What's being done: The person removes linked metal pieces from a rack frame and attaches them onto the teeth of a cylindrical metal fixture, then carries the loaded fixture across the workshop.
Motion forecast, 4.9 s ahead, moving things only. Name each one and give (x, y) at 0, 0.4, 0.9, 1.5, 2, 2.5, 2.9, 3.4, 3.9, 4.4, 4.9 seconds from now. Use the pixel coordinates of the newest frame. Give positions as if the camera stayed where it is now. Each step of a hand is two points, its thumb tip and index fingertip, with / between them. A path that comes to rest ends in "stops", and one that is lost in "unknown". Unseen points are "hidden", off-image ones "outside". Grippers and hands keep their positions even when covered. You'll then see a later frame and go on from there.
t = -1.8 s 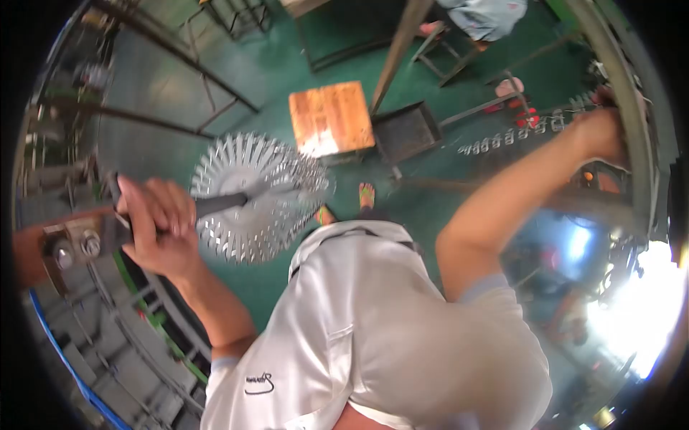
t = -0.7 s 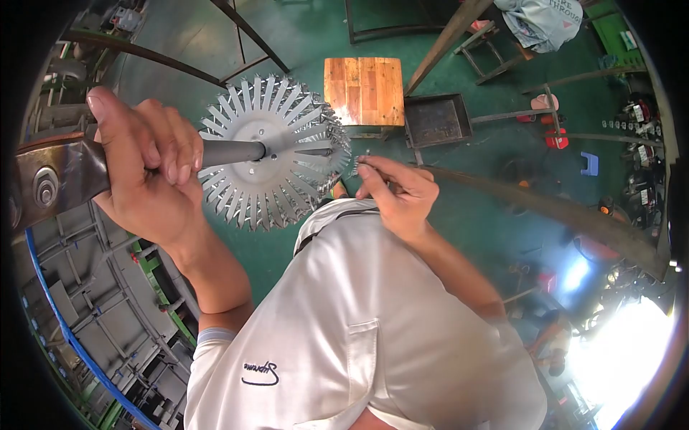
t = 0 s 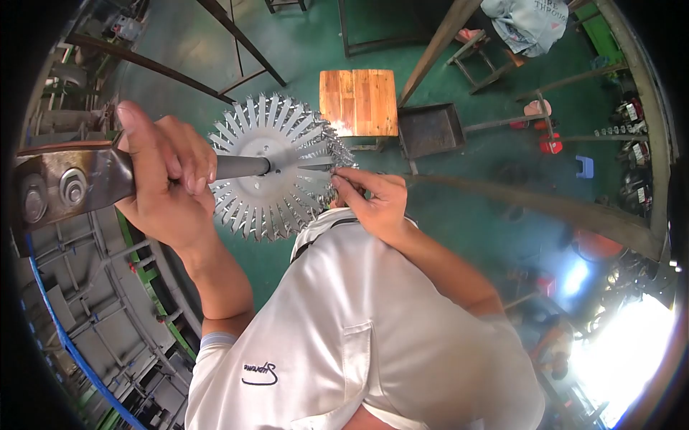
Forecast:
cylindrical toothed metal fixture with copper hook: (269, 166) (252, 188) (276, 193) (309, 225) (278, 271) (233, 282) (211, 285) (173, 267) (190, 256) (236, 282) (338, 309)
left hand: (119, 117)/(166, 169) (136, 130)/(180, 187) (158, 139)/(191, 185) (208, 158)/(218, 202) (214, 236)/(232, 261) (186, 259)/(204, 280) (171, 278)/(193, 293) (144, 273)/(164, 283) (150, 263)/(154, 262) (157, 287)/(173, 293) (249, 339)/(267, 345)
right hand: (338, 184)/(337, 171) (337, 189)/(335, 178) (352, 193)/(354, 173) (391, 226)/(388, 225) (415, 256)/(417, 255) (436, 263)/(439, 270) (412, 265)/(414, 270) (391, 220)/(394, 222) (374, 232)/(377, 233) (413, 260)/(415, 268) (479, 273)/(478, 276)

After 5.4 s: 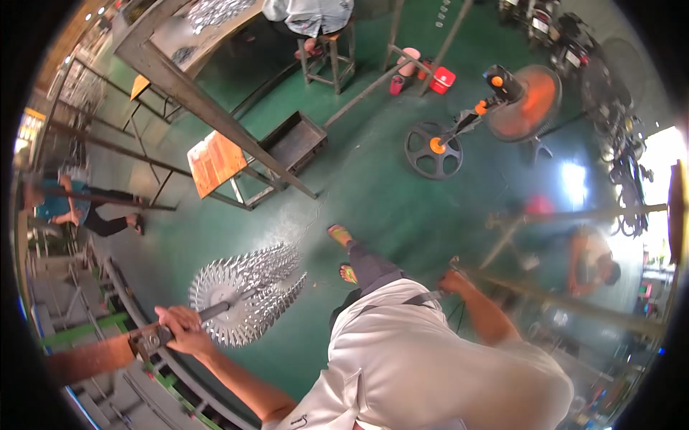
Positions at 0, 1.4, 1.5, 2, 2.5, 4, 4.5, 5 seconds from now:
cylindrical toothed metal fixture with copper hook: (230, 302) (414, 63) (415, 53) (420, 42) (420, 52) (432, 15) (437, 9) (427, 25)
string of linked metal pieces: (442, 13) (442, 13) (442, 13) (435, 5) (439, 8) (392, 130) (372, 158) (362, 173)
left hand: (157, 312)/(181, 328) (373, 48)/(388, 68) (375, 33)/(388, 54) (388, 16)/(399, 38) (383, 27)/(396, 49) outside/(425, 2) outside outside/(421, 2)
right hand: (438, 285)/(441, 287) outside outside outside outside (440, 39)/(438, 35) (431, 58)/(430, 50) (428, 62)/(425, 56)

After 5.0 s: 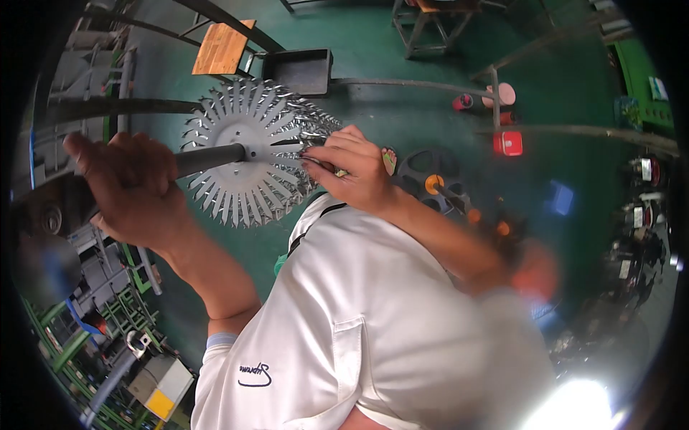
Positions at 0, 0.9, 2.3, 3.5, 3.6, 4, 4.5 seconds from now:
cylindrical toothed metal fixture with copper hook: (249, 153) (256, 156) (268, 174) (313, 140) (317, 142) (330, 163) (307, 190)
left hand: (74, 155)/(122, 186) (90, 150)/(126, 188) (182, 174)/(200, 194) (299, 208)/(307, 211) (293, 207)/(301, 209) (273, 205)/(281, 208) (259, 240)/(272, 244)
right hand: (309, 167)/(310, 157) (434, 144)/(431, 145) (234, 208)/(230, 190) (277, 143)/(290, 146) (278, 142)/(289, 146) (286, 157)/(296, 161) (288, 177)/(297, 180)

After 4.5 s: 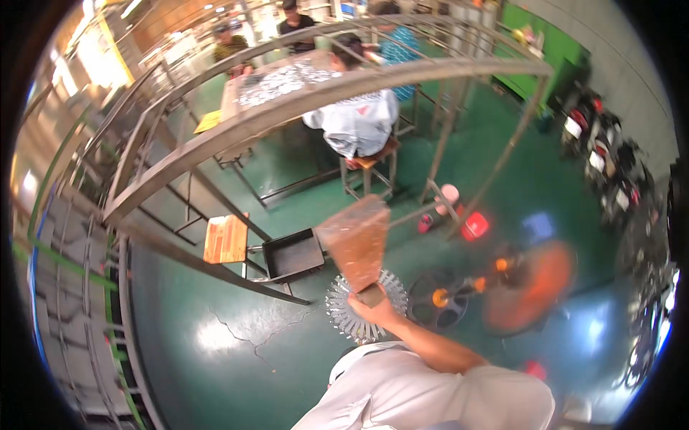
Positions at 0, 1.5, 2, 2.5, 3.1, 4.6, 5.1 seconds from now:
cylindrical toothed metal fixture with copper hook: (366, 303) (187, 356) (144, 316) (116, 276) (97, 241) hidden (128, 130)
left hand: (333, 372)/(341, 378) outside outside (159, 397)/(164, 405) (109, 318)/(111, 323) unknown
right hand: (350, 299)/(356, 300) (180, 347)/(191, 353) (140, 309)/(145, 313) (114, 269)/(116, 271) (97, 237)/(98, 238) unknown

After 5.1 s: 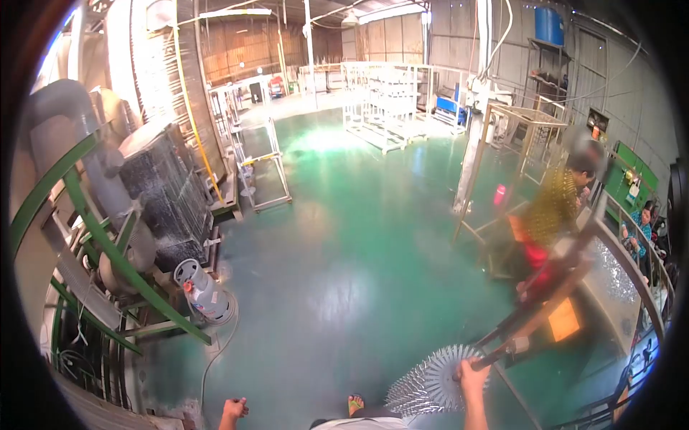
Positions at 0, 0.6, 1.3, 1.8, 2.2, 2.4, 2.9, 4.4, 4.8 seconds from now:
cylindrical toothed metal fixture with copper hook: (447, 377) (412, 240) (412, 152) (418, 128) (422, 116) (423, 113) (435, 104) (496, 116) (509, 120)
left hand: (245, 399)/(246, 406) (253, 294)/(247, 300) (317, 209)/(315, 212) (346, 146)/(343, 149) (406, 110)/(407, 112) (419, 102)/(422, 102) (441, 102)/(438, 102) (502, 112)/(498, 112) (514, 116)/(510, 116)
right hand: (464, 359)/(472, 369) (432, 233)/(432, 236) (422, 149)/(420, 149) (424, 127)/(422, 128) (425, 115)/(424, 116) (426, 111)/(425, 112) (436, 105)/(439, 105) (512, 122)/(513, 124) (529, 120)/(531, 122)

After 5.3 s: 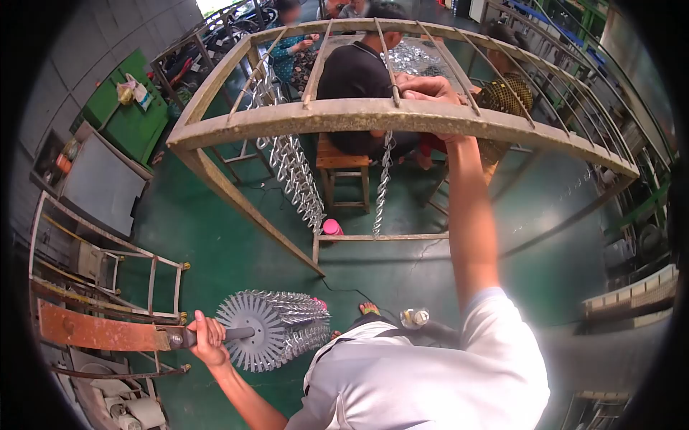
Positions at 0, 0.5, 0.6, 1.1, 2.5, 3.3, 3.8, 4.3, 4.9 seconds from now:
cylindrical toothed metal fixture with copper hook: (256, 331) (262, 313) (261, 311) (246, 315) (248, 316) (267, 316) (280, 314) (292, 294) (307, 282)
string of linked metal pieces: (385, 172) (386, 169) (387, 172) (402, 181) (315, 306) hidden hidden hidden hidden
left hand: (193, 313)/(208, 341) (200, 297)/(215, 325) (201, 296)/(215, 324) (198, 299)/(212, 326) (186, 298)/(209, 328) (190, 304)/(210, 330) (196, 288)/(213, 321) (206, 269)/(219, 304) (223, 249)/(237, 282)
right hand: (404, 94)/(396, 89) (409, 97)/(402, 93) (407, 95)/(402, 91) (402, 151)/(401, 146) (303, 316)/(300, 310) (308, 309)/(304, 299) (527, 176)/(524, 177) (599, 143)/(596, 134) (597, 140)/(592, 133)

